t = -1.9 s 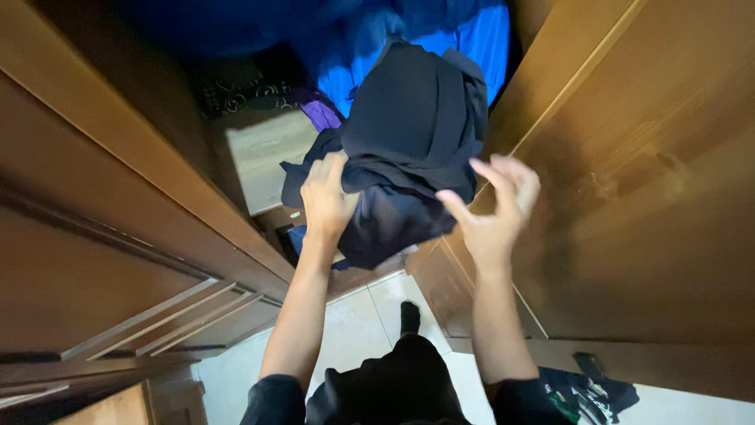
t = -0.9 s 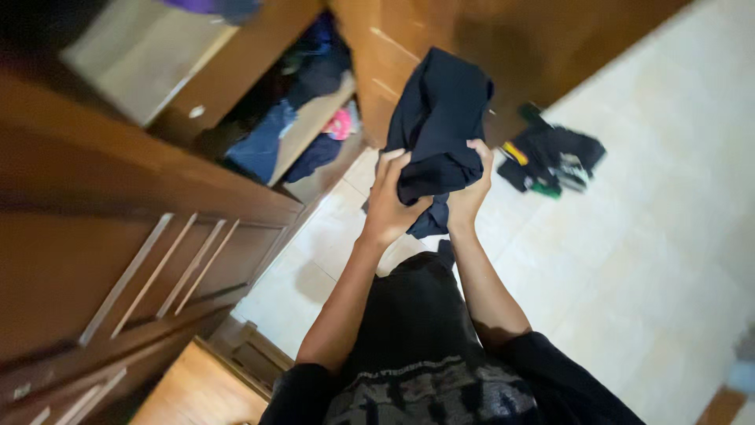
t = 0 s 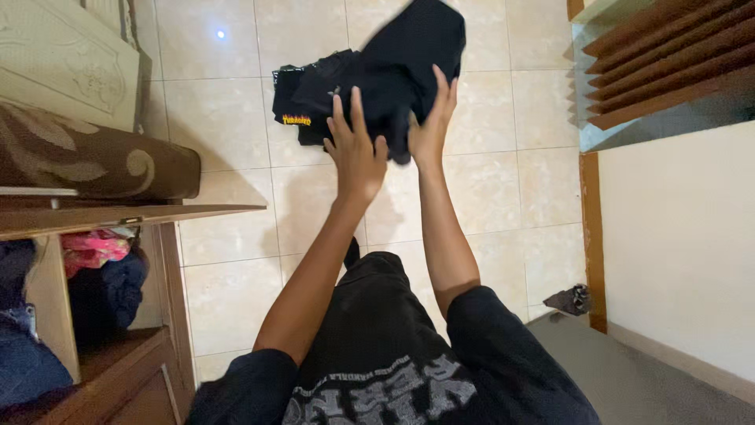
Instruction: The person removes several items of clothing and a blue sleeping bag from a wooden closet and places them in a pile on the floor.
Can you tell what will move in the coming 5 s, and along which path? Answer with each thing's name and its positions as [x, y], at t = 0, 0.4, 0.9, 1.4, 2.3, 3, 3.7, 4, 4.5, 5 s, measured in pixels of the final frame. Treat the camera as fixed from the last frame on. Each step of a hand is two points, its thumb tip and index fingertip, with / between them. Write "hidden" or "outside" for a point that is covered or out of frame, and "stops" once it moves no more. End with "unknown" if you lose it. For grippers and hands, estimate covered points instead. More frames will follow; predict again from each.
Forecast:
black clothing bundle: [407, 71] [363, 78] stops
left hand: [384, 144]/[361, 98] [348, 162]/[332, 131] [177, 215]/[145, 195] [27, 346]/outside outside outside outside outside outside outside
right hand: [411, 115]/[434, 76] [352, 151]/[354, 130] [196, 215]/[165, 189] [21, 314]/outside outside outside outside outside outside outside

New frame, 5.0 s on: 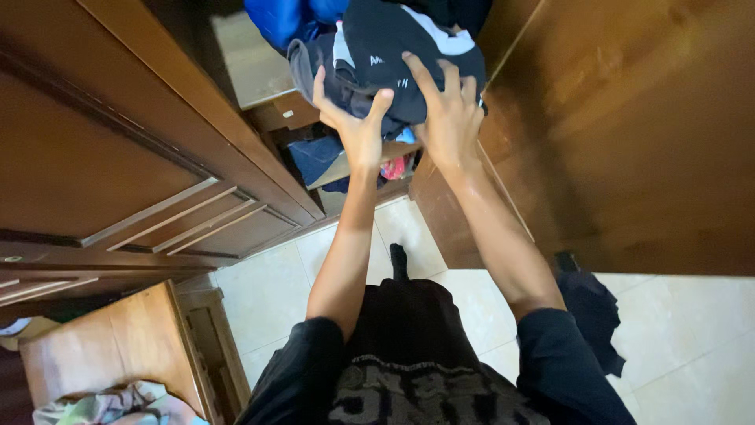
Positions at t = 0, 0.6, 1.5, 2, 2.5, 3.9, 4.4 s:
dark gray and white printed clothes: [389, 68] [440, 239] [595, 395] [574, 367] stops
black garment with white tag: [458, 14] hidden hidden hidden hidden [416, 16] [402, 63]
blue sleeping bag: [289, 18] [289, 18] [289, 18] [289, 18] [289, 18] outside outside
left hand: [392, 95]/[320, 74] [449, 265]/[415, 223] outside/[634, 399] [557, 402]/[554, 370] [449, 315]/[460, 294] outside outside
right hand: [424, 120]/[407, 56] [453, 299]/[474, 260] outside [565, 411]/[591, 400] [480, 363]/[495, 340] [393, 48]/outside [402, 82]/[403, 40]

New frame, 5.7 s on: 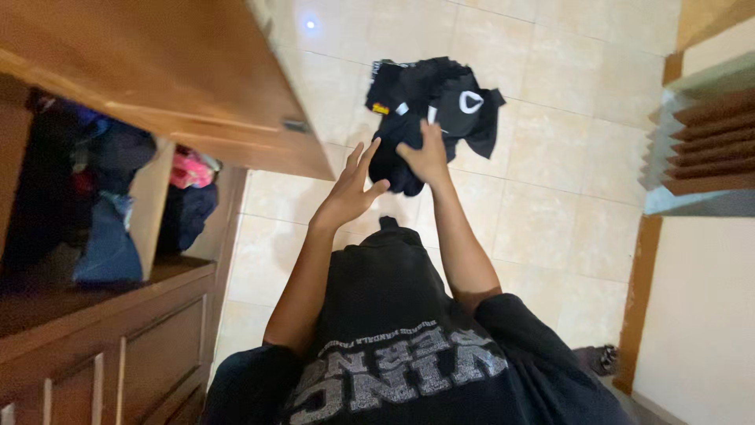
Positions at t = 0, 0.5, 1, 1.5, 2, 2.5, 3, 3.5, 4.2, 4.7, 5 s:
blue sleeping bag: hidden hidden outside outside outside outside outside outside outside outside [176, 384]
left hand: [388, 186]/[375, 139] [376, 164]/[355, 121] [226, 216]/[173, 195] [11, 315]/outside outside outside outside outside outside outside [119, 302]/[94, 293]
right hand: [399, 146]/[418, 118] [381, 133]/[383, 107] [217, 221]/[188, 203] [48, 268]/outside outside outside [62, 180]/[65, 118] outside [78, 244]/[34, 203] [168, 251]/[139, 196] [279, 253]/[272, 204]

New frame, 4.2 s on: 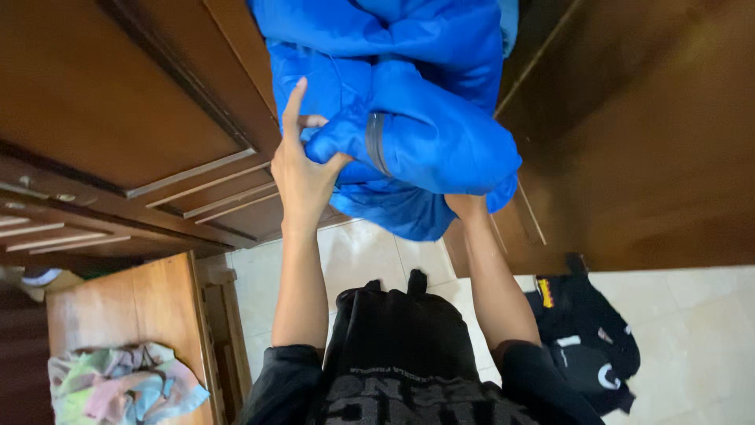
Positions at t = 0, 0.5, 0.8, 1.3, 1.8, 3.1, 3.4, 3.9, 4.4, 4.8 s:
blue sleeping bag: [395, 112] [475, 244] [515, 347] outside outside outside outside [593, 362] [516, 304] [569, 328]
left hand: [357, 150]/[302, 85] [449, 189]/[445, 162] [485, 265]/[476, 241] [508, 380]/[500, 356] outside/[528, 410] [628, 415]/[619, 391] [608, 373]/[601, 354] [624, 329]/[605, 305] [560, 372]/[548, 343] [571, 384]/[561, 357]
right hand: [431, 174]/[458, 141] [510, 266]/[562, 239] [542, 344]/[591, 325] outside outside outside outside [646, 383]/[692, 382] [539, 342]/[555, 322] [552, 369]/[557, 354]

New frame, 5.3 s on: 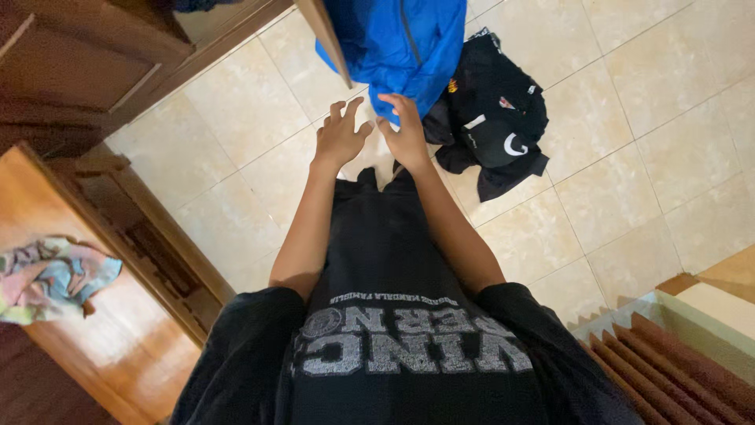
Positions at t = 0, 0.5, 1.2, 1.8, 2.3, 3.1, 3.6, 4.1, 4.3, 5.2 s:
left hand: [372, 125]/[360, 98] [379, 125]/[364, 91] [333, 198]/[305, 164] [180, 252]/[123, 228] [94, 237]/[14, 201] outside outside unknown
right hand: [381, 119]/[384, 96] [378, 130]/[389, 98] [333, 197]/[345, 160] [185, 243]/[158, 206] [127, 213]/[94, 169] outside unknown

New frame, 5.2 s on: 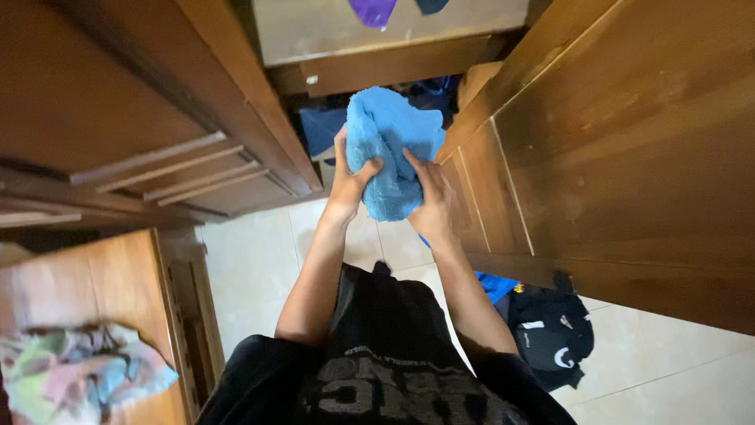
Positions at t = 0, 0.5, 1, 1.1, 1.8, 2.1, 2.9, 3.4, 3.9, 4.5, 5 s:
light blue towel: [392, 148] [333, 193] [192, 295] [153, 307] [36, 343] [36, 343] [36, 343] [36, 343] hidden hidden hidden
purple, red and dark clothes bunch: [375, 12] [375, 12] [375, 12] [375, 12] [375, 12] [375, 12] [375, 12] [375, 12] [375, 12] outside [353, 30]
left hand: [378, 162]/[357, 124] [288, 243]/[274, 197] [108, 372]/[60, 379] [80, 405]/[26, 420] [24, 418]/outside [7, 392]/outside [196, 264]/[182, 236] [263, 216]/[257, 195] [211, 82]/[201, 48] [208, 4]/outside outside
right hand: [397, 189]/[410, 151] [320, 252]/[322, 236] [149, 345]/[125, 343] [100, 357]/[75, 360] [33, 411]/[2, 413] [17, 389]/outside [252, 249]/[242, 221] [318, 210]/[325, 178] [283, 52]/[293, 2] outside [345, 49]/[367, 44]

